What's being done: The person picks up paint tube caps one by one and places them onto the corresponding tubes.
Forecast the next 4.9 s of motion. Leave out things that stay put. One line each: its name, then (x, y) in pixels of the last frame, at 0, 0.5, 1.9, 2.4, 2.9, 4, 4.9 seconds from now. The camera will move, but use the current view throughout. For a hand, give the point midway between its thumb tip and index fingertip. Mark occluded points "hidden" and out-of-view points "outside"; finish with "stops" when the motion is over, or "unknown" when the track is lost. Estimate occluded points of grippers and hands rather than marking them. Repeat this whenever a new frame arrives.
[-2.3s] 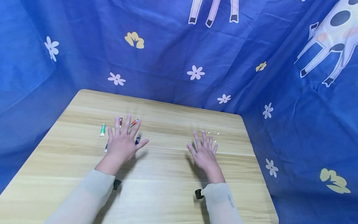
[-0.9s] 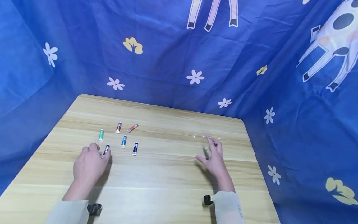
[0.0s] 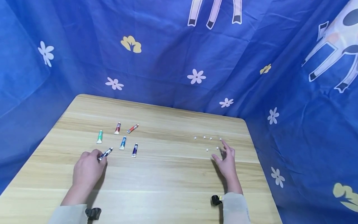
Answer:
dark blue paint tube: (105, 154) (102, 153) (104, 154) (104, 154) (104, 154) (110, 150) (118, 144)
small white tube cap: (218, 147) (218, 147) (217, 147) (217, 147) (218, 147) (234, 146) (240, 145)
left hand: (92, 158) (89, 156) (90, 157) (90, 157) (90, 156) (99, 156) (105, 148)
right hand: (209, 149) (213, 149) (209, 147) (208, 147) (209, 147) (227, 146) (233, 144)

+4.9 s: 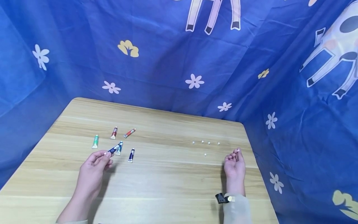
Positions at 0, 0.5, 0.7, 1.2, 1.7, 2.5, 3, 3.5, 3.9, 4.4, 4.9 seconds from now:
dark blue paint tube: (114, 149) (119, 149) (120, 147) (125, 146) (127, 147) (134, 148) (135, 149) (138, 150) (140, 151) (142, 151) (144, 149)
small white tube cap: (238, 150) (233, 146) (231, 146) (227, 147) (222, 146) (215, 148) (210, 149) (205, 150) (202, 150) (199, 150) (195, 150)
left hand: (100, 153) (104, 151) (105, 150) (109, 148) (112, 148) (119, 149) (120, 150) (123, 151) (125, 152) (126, 153) (129, 151)
right hand: (231, 149) (227, 146) (224, 146) (219, 146) (215, 146) (207, 147) (202, 149) (197, 149) (193, 150) (190, 150) (186, 150)

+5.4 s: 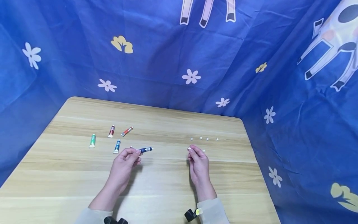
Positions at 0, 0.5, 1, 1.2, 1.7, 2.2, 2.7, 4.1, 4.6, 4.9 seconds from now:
dark blue paint tube: (145, 150) (148, 150) (150, 151) (150, 151) (153, 152) (156, 152) (157, 153) (159, 155) stops
small white tube cap: (189, 149) (186, 149) (181, 149) (180, 150) (176, 152) (172, 151) (169, 153) (166, 155) stops
left hand: (129, 152) (132, 153) (134, 153) (135, 153) (138, 154) (139, 154) (142, 155) (143, 157) stops
right hand: (180, 149) (177, 149) (172, 150) (171, 150) (167, 151) (163, 151) (160, 153) (156, 155) stops

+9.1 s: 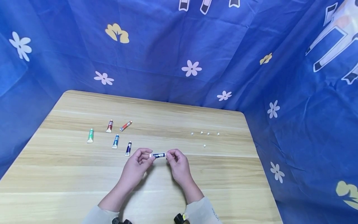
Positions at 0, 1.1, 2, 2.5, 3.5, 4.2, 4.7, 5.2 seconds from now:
dark blue paint tube: (158, 156) (157, 159) (159, 156) (158, 147) (159, 131) (158, 129) stops
small white tube cap: (166, 154) (165, 157) (165, 155) (164, 147) (164, 131) stops
left hand: (144, 156) (146, 160) (147, 157) (146, 149) (146, 133) (147, 128) (147, 126) (138, 129)
right hand: (156, 155) (154, 157) (169, 151) (175, 150) (199, 143) (198, 144) stops

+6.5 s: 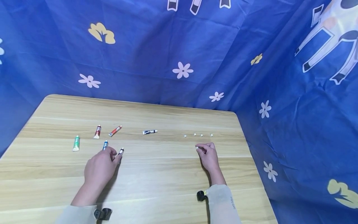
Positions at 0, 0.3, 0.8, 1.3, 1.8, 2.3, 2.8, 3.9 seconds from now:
small white tube cap: (197, 147) (197, 148) (199, 146) (203, 144) (210, 143) (213, 144) (215, 143) (197, 144)
left hand: (108, 157) (109, 158) (108, 157) (105, 155) (105, 155) (106, 154) (105, 155) (116, 155)
right hand: (187, 148) (187, 148) (190, 146) (194, 144) (200, 144) (203, 143) (204, 142) (186, 144)

